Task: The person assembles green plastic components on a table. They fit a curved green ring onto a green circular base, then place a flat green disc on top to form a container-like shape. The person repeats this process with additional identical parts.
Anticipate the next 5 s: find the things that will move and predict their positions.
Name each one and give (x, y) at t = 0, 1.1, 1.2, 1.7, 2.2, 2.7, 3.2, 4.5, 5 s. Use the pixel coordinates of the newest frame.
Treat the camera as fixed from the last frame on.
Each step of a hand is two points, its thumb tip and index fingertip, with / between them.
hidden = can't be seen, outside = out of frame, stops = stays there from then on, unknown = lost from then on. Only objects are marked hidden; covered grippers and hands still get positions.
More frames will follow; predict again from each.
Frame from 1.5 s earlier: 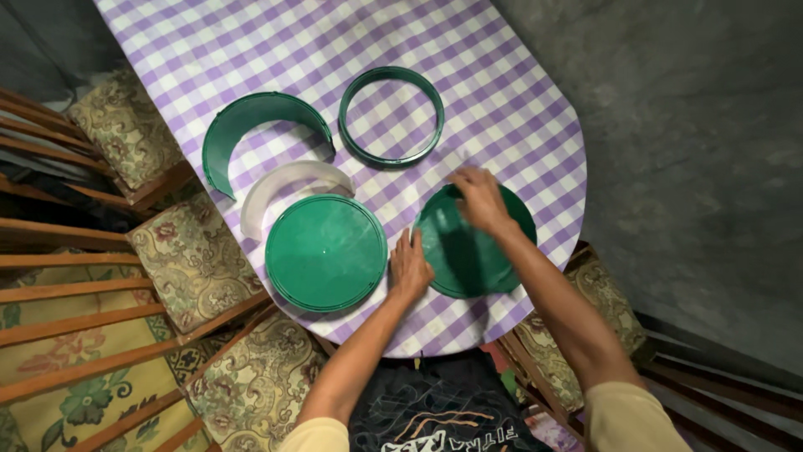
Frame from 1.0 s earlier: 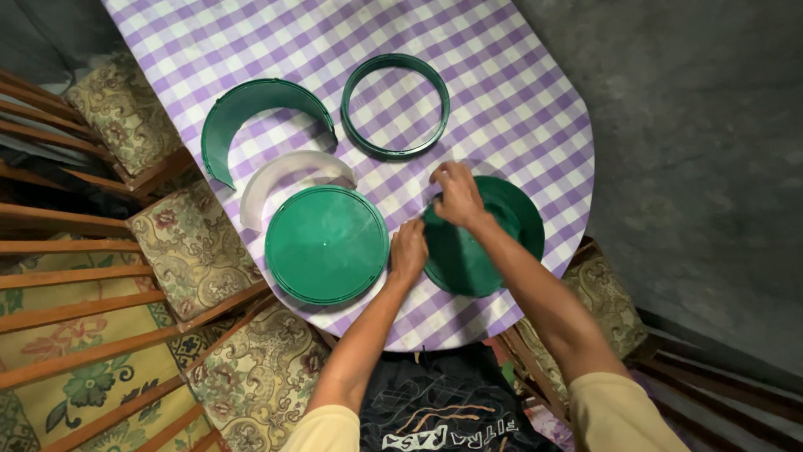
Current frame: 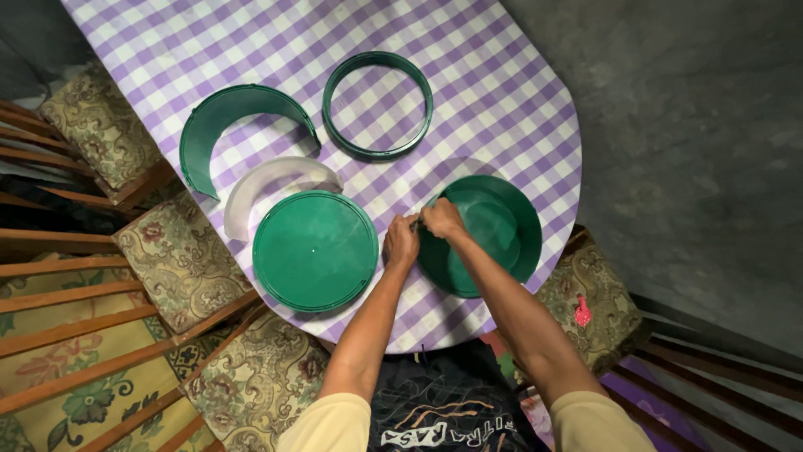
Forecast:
curved green plastic panel: (508, 198) (503, 194) (503, 191) (486, 116) (473, 76) (465, 68) (487, 74) (500, 118) (502, 127)
green plastic disc: (474, 239) (469, 236) (470, 234) (426, 157) (399, 142) (396, 140) (397, 125) (410, 107) (410, 89)
left hand: (415, 223)/(416, 215) (418, 219)/(412, 220) (418, 219)/(413, 220) (448, 219)/(440, 212) (439, 197)/(447, 200) (438, 189)/(440, 198) (423, 187)/(425, 182) (388, 169)/(390, 174) (412, 182)/(416, 181)
right hand: (426, 210)/(430, 224) (518, 237)/(553, 224) (519, 253)/(522, 246) (481, 211)/(477, 204) (449, 203)/(455, 198) (447, 190)/(440, 204) (453, 192)/(454, 211) (478, 177)/(479, 172) (463, 188)/(462, 180)

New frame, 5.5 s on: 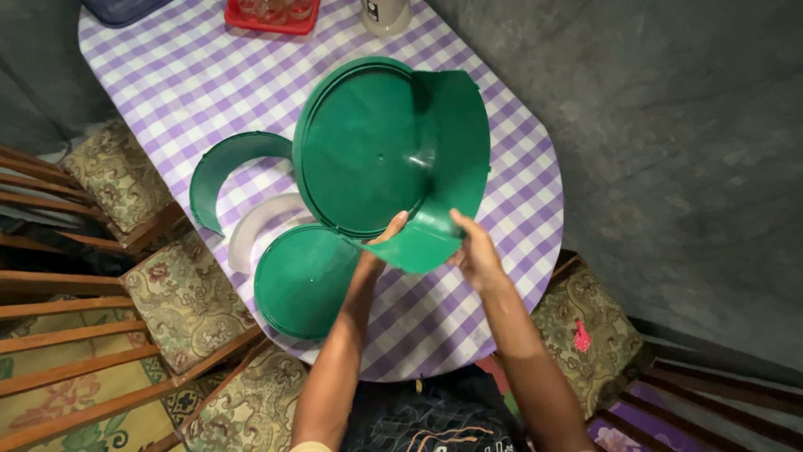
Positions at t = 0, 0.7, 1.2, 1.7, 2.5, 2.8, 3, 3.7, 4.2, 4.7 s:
curved green plastic panel: (459, 176) (458, 190) (454, 208) (445, 217) (413, 233) (409, 235) (409, 245) (415, 249) (404, 252) (395, 257)
green plastic disc: (368, 149) (368, 151) (374, 146) (379, 142) (352, 148) (353, 154) (363, 157) (371, 157) (374, 160) (386, 156)
left hand: (403, 216)/(405, 216) (392, 219)/(401, 211) (393, 219)/(401, 222) (379, 214)/(383, 226) (385, 214)/(386, 222) (381, 227)/(379, 232) (384, 228)/(390, 240) (386, 228)/(393, 232) (387, 232)/(394, 227) (380, 230)/(383, 231)
right hand: (449, 216)/(441, 215) (447, 222)/(444, 213) (434, 234)/(431, 228) (439, 230)/(439, 219) (412, 230)/(415, 213) (408, 245)/(414, 221) (412, 250)/(415, 230) (419, 252)/(413, 235) (424, 239)/(412, 242) (445, 226)/(440, 224)

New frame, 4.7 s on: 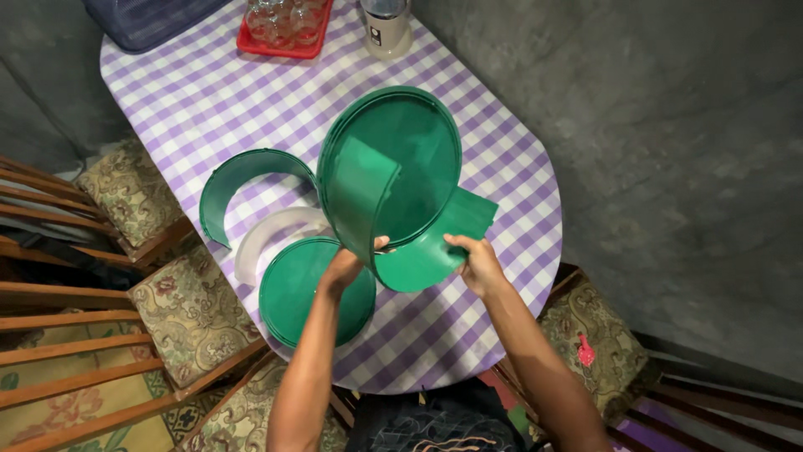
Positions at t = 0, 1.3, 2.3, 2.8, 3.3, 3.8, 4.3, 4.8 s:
curved green plastic panel: (399, 264) (390, 267) (401, 257) (496, 289) (507, 285) (491, 289) (409, 302) (240, 176)
green plastic disc: (391, 167) (387, 156) (382, 163) (399, 211) (436, 251) stops
left hand: (384, 238)/(387, 240) (402, 230)/(401, 229) (393, 233)/(398, 231) (399, 256)/(402, 246) (439, 285)/(439, 290) (355, 255)/(353, 264) (310, 278)/(310, 281) (197, 247)/(204, 254)
right hand: (447, 235)/(443, 233) (446, 235)/(446, 229) (437, 245)/(440, 227) (521, 230)/(531, 207) (506, 217)/(503, 207) (449, 219)/(435, 212) (344, 256)/(322, 255) (330, 203)/(327, 169)

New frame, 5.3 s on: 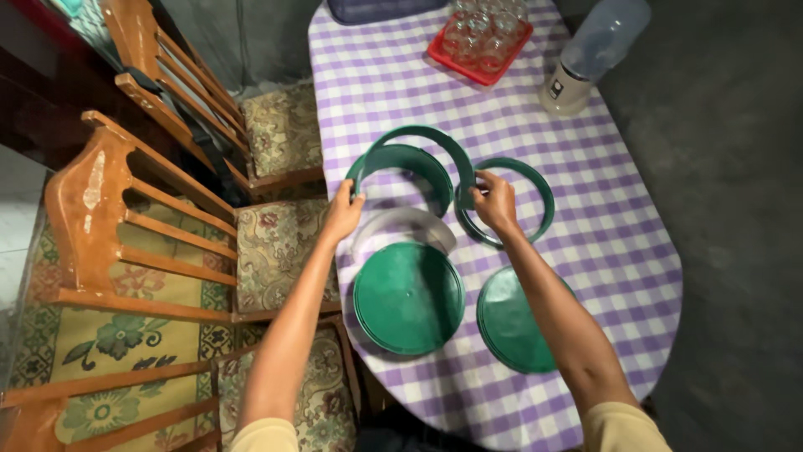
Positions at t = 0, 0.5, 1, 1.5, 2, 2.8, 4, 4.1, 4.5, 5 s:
curved green plastic panel: (413, 133) (406, 149) (397, 155) (394, 155) (397, 156) (406, 153) stops
green plastic disc: (526, 319) (526, 319) (526, 319) (526, 319) (526, 319) (526, 319) (547, 298) (546, 293) (487, 279) (418, 322)
left hand: (361, 196)/(354, 184) (357, 192)/(355, 198) (350, 196)/(347, 196) (354, 200)/(347, 192) (355, 202)/(352, 191) (464, 243)/(465, 232) (478, 275)/(490, 253) (469, 270)/(484, 251) (415, 271)/(415, 248) (335, 306)/(347, 289)
right hand: (473, 190)/(474, 174) (470, 177)/(461, 168) (448, 176)/(447, 171) (444, 187)/(445, 179) (445, 196)/(448, 181) (507, 259)/(512, 245) (613, 325)/(622, 322) (609, 315)/(621, 319) (549, 298)/(559, 309) (477, 333)/(480, 320)

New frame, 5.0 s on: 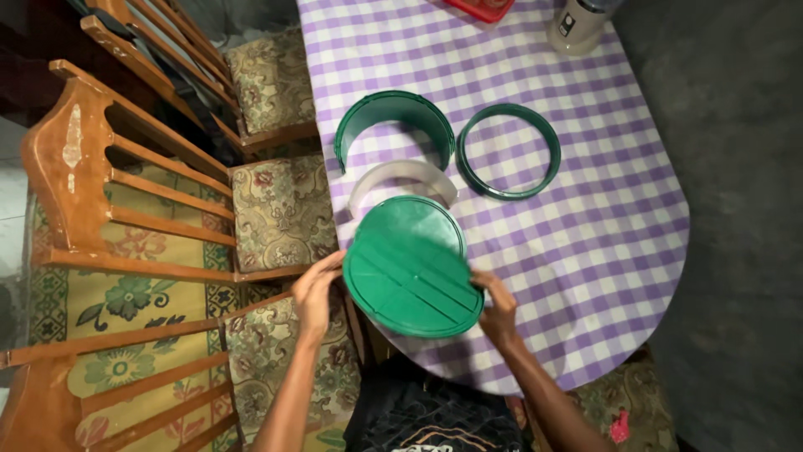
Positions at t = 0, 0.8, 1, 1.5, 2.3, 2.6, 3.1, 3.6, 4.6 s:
green plastic disc: (413, 285) (411, 249) (405, 246) (409, 244) (435, 259) (436, 255) (431, 231) stops
green plastic ring: (508, 151) (508, 151) (508, 151) (508, 151) (508, 151) (508, 151) (508, 151) (503, 171) (503, 172)
translucent curved plastic panel: (400, 172) (400, 172) (400, 172) (400, 172) (400, 172) (400, 172) (400, 172) (405, 168) (384, 162)
left hand: (328, 274)/(339, 256) (362, 261)/(355, 240) (359, 255)/(348, 237) (376, 249)/(360, 231) (394, 259)/(379, 247) (398, 257)/(385, 245) (375, 222)/(366, 204) (365, 201)/(355, 196) (363, 217)/(352, 213)
right hand: (472, 293)/(475, 280) (457, 262)/(469, 247) (455, 257)/(469, 247) (449, 241)/(460, 243) (475, 255)/(487, 255) (473, 255)/(478, 260) (498, 206)/(507, 184) (476, 214)/(479, 209) (486, 218)/(485, 207)

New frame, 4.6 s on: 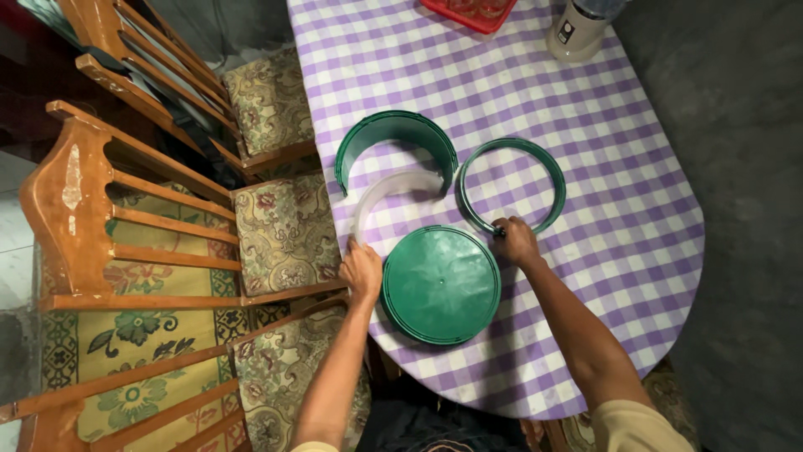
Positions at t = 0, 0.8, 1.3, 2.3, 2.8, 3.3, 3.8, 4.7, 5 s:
green plastic disc: (440, 284) (440, 284) (440, 284) (440, 284) (440, 284) (420, 289) (440, 293) (595, 327) (595, 304)
green plastic ring: (512, 188) (510, 188) (506, 178) (497, 179) (491, 176) stops
translucent curved plastic panel: (386, 187) (375, 181) (379, 168) (367, 173) (371, 166) stops
left hand: (366, 244)/(354, 239) (367, 228)/(333, 209) (383, 210)/(372, 183) (358, 234)/(331, 212) (343, 203)/(325, 185) (372, 286)/(358, 273) (380, 269)/(370, 244) (485, 303)/(483, 280) (500, 310)/(491, 287)
right hand: (495, 238)/(494, 227) (494, 233)/(497, 208) (492, 214)/(505, 189) (495, 241)/(495, 218) (488, 252)/(485, 239) (469, 260)/(474, 249) (493, 256)/(494, 242) (608, 257)/(603, 245) (627, 283)/(636, 273)

